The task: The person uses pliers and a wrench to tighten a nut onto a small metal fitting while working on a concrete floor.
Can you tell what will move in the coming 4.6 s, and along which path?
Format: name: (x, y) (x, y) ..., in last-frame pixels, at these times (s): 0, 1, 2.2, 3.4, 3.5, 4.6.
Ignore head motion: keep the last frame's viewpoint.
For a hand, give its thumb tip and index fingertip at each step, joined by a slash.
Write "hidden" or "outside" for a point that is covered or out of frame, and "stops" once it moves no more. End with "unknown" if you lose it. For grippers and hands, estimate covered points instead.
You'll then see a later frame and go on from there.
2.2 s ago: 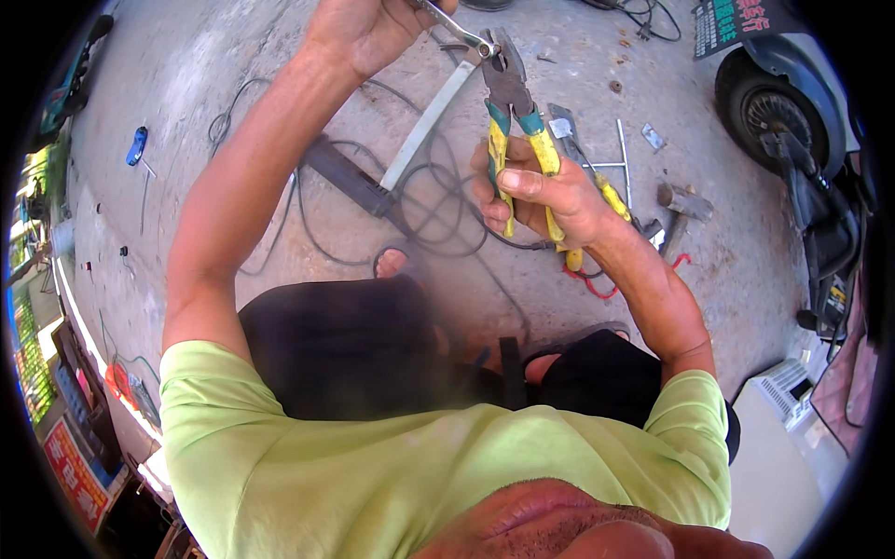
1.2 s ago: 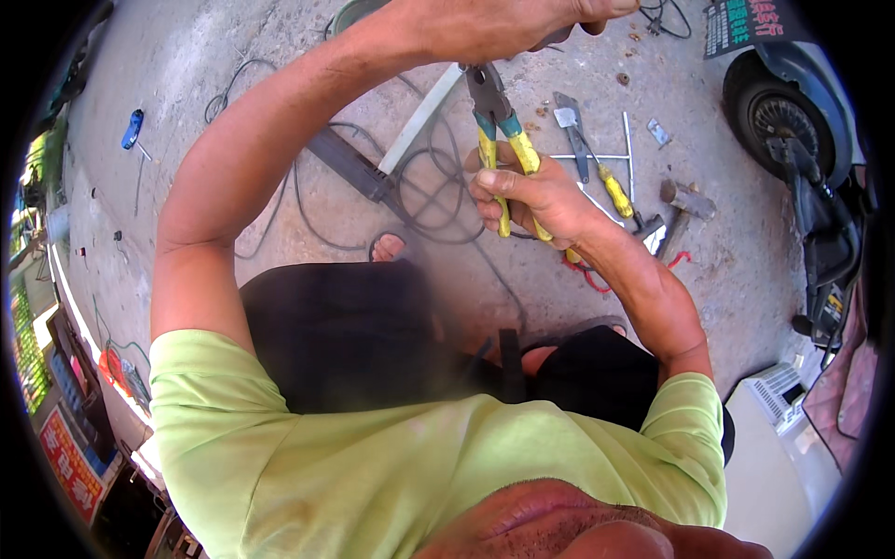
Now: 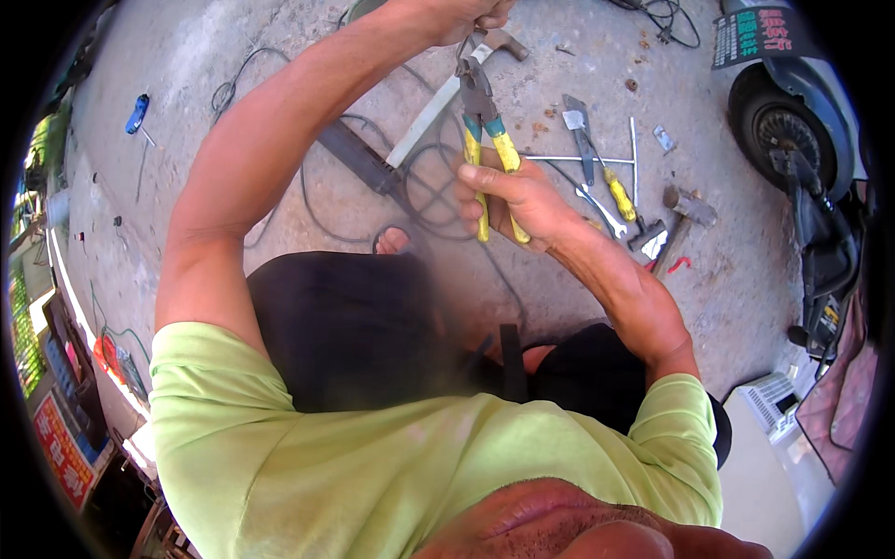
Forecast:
yellow-handled pliers: (485, 138) (496, 130) (517, 109) (507, 136) (506, 135) (491, 127)
silver ring wrench: (468, 34) (415, 69) (433, 97) (455, 92) stops
left hand: outside outside/(432, 8) (389, 49)/(410, 46) (455, 97)/(459, 88) (455, 98)/(458, 86) (450, 97)/(455, 79)
right hand: (463, 168)/(452, 168) (479, 165)/(468, 158) (506, 145)/(499, 121) (511, 176)/(492, 141) (509, 179)/(490, 140) (496, 175)/(476, 136)

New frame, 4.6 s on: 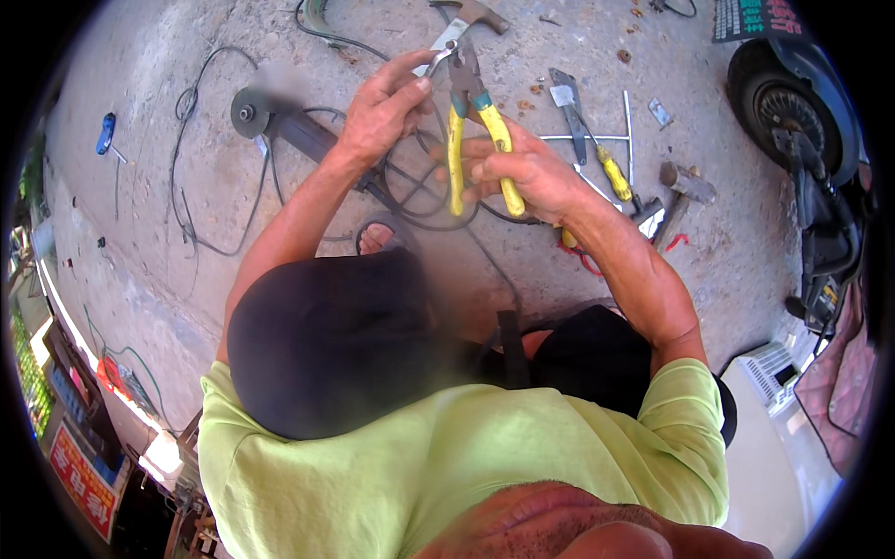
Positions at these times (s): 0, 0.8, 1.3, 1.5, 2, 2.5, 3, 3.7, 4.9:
yellow-handled pliers: (474, 115) (480, 118) (478, 113) (477, 114) (495, 85) (512, 74) (514, 69) (504, 103) (495, 102)
silver ring wrench: (424, 74) (414, 65) (421, 67) (421, 67) (440, 41) (466, 61) (470, 68) (411, 88) (440, 94)
small rusty bolt with nut: (453, 45) (451, 48) (450, 40) (450, 40) (464, 6) hidden hidden hidden hidden
left hand: (426, 82)/(431, 61) (413, 77)/(418, 56) (418, 72)/(426, 83) (415, 69)/(426, 89) (429, 39)/(446, 70) (451, 49)/(480, 107) (480, 66)/(513, 107) (386, 68)/(409, 56) (438, 131)/(455, 133)
right hand: (481, 169)/(457, 124) (480, 156)/(448, 123) (466, 162)/(445, 113) (467, 165)/(446, 115) (477, 137)/(461, 84) (504, 112)/(508, 61) (497, 109)/(510, 55) (517, 132)/(511, 81) (497, 138)/(497, 79)

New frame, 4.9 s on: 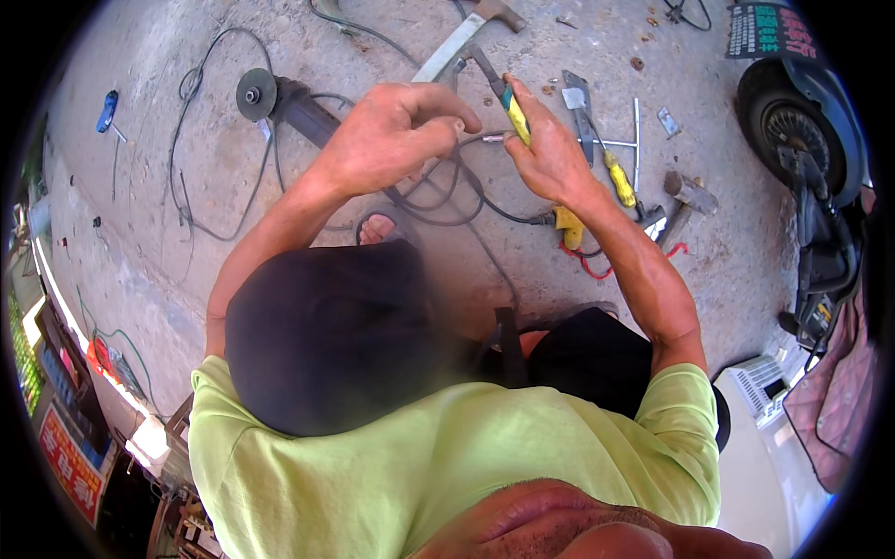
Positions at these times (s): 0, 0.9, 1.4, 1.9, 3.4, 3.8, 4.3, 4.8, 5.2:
yellow-handled pliers: (508, 99) (494, 115) (488, 106) (512, 89) (488, 125) (478, 126) (478, 124) (474, 164) (473, 166)
silver ring wrench: (456, 87) (458, 96) (418, 49) (485, 75) (403, 64) (414, 76) (403, 110) (398, 102) (401, 109)
small rusty bolt with nut: hidden hidden (453, 44) hidden hidden (442, 58) (438, 67) hidden hidden
left hand: (452, 124)/(468, 128) (475, 120)/(478, 90) (394, 31)/(407, 48) (487, 110)/(510, 105) (433, 70)/(429, 55) (442, 74)/(430, 56) (426, 63)/(430, 80) (419, 109)/(419, 108) (424, 117)/(423, 114)
right hand: (507, 136)/(511, 76) (485, 145)/(494, 113) (478, 146)/(470, 118) (503, 128)/(509, 87) (483, 167)/(465, 138) (472, 175)/(459, 141) (474, 172)/(477, 136) (465, 191)/(460, 181) (461, 181)/(465, 192)

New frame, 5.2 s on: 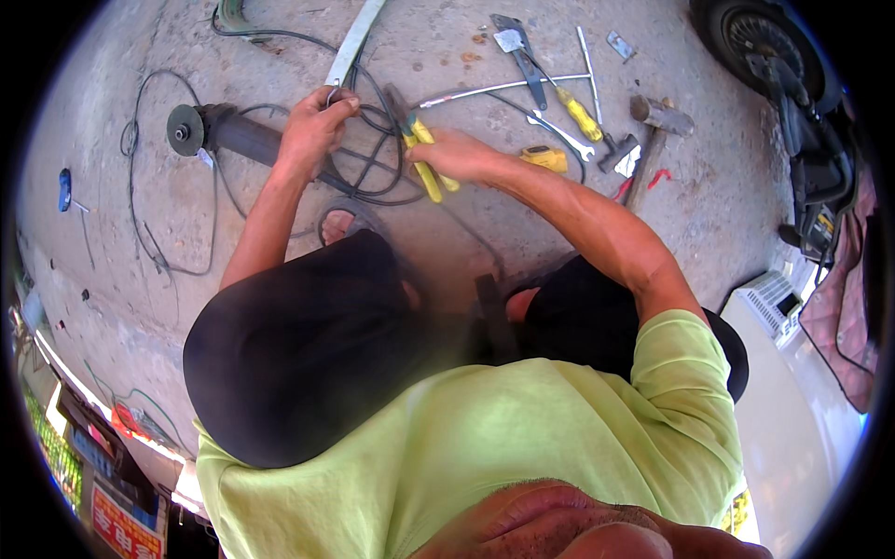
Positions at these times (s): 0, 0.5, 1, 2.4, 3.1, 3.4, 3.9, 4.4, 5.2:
silver ring wrench: (329, 99) (330, 98) (326, 103) (330, 104) (323, 110) (323, 113) (317, 117) (311, 100) (287, 64)
left hand: (353, 101)/(353, 98) (353, 101)/(353, 98) (350, 103)/(350, 102) (354, 106)/(351, 104) (346, 111)/(344, 109) (345, 113)/(343, 112) (342, 119)/(340, 118) (336, 100)/(337, 97) (316, 64)/(331, 53)
right hand: (409, 155)/(417, 165) (446, 159)/(459, 154) (494, 63)/(479, 52) (468, 51)/(467, 39) (486, 39)/(488, 27) (484, 39)/(484, 28) outside outside (348, 56)/(344, 48)

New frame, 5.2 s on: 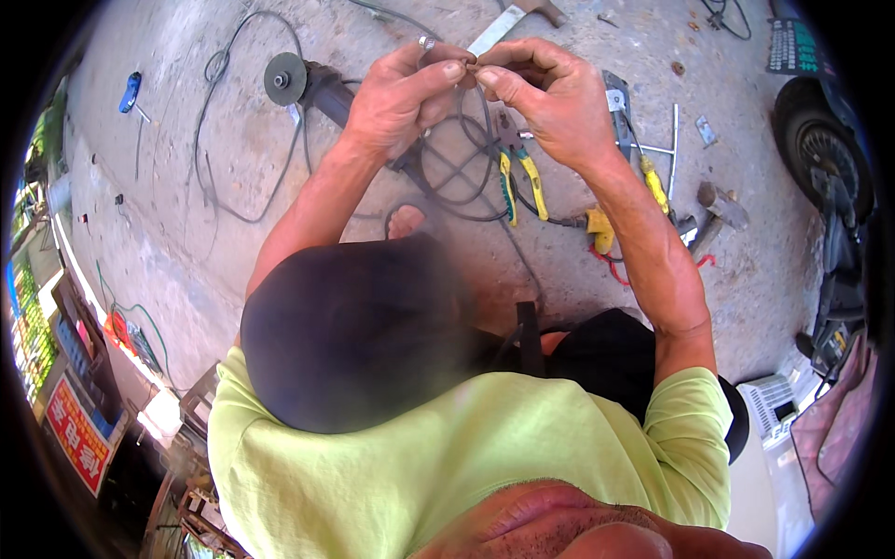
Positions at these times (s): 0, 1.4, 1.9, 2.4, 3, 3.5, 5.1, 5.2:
silver ring wrench: (422, 56) (446, 73) (440, 68) (439, 66) (433, 65) (440, 77) (427, 120) (427, 120)
small rusty bolt with nut: (471, 67) (481, 72) (478, 71) (478, 69) (473, 71) (476, 78) (584, 140) (583, 141)
left hand: (452, 67)/(465, 62) (461, 82)/(468, 67) (462, 83)/(463, 65) (463, 81)/(461, 62) (462, 81)/(462, 68) (462, 86)/(463, 72) (537, 87)/(539, 76) (532, 83)/(534, 73)
right hand: (486, 73)/(481, 62) (493, 57)/(478, 93) (490, 56)/(479, 89) (488, 53)/(479, 88) (486, 62)/(479, 89) (485, 63)/(468, 99) (587, 145)/(590, 139) (587, 144)/(590, 139)

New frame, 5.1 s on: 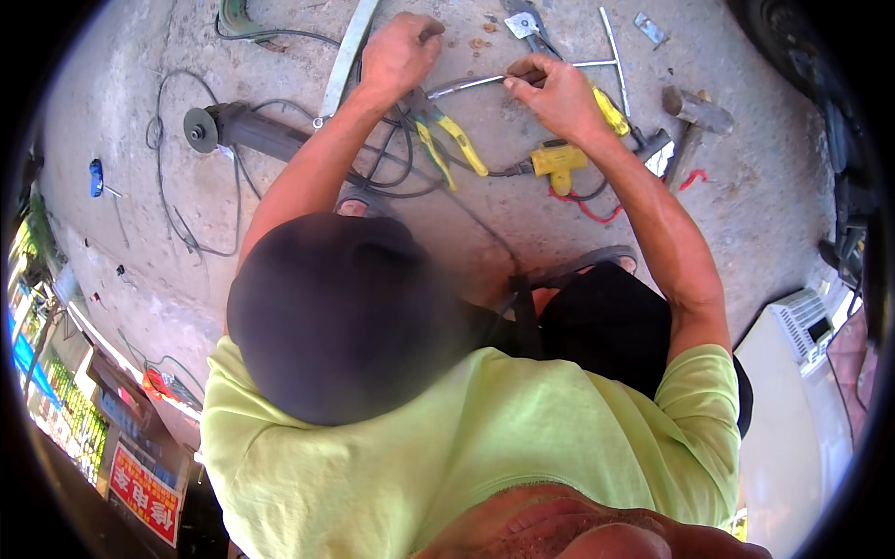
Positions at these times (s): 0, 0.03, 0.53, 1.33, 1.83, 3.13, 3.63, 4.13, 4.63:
small rusty bolt with nut: (506, 78) (505, 79) (504, 78) outside hidden hidden hidden hidden hidden
left hand: (438, 40)/(439, 28) (432, 38)/(433, 27) (450, 48)/(450, 40) (442, 70)/(444, 61) stops
right hand: (510, 82)/(515, 75) (510, 82)/(516, 74) (508, 80)/(513, 71) outside unknown

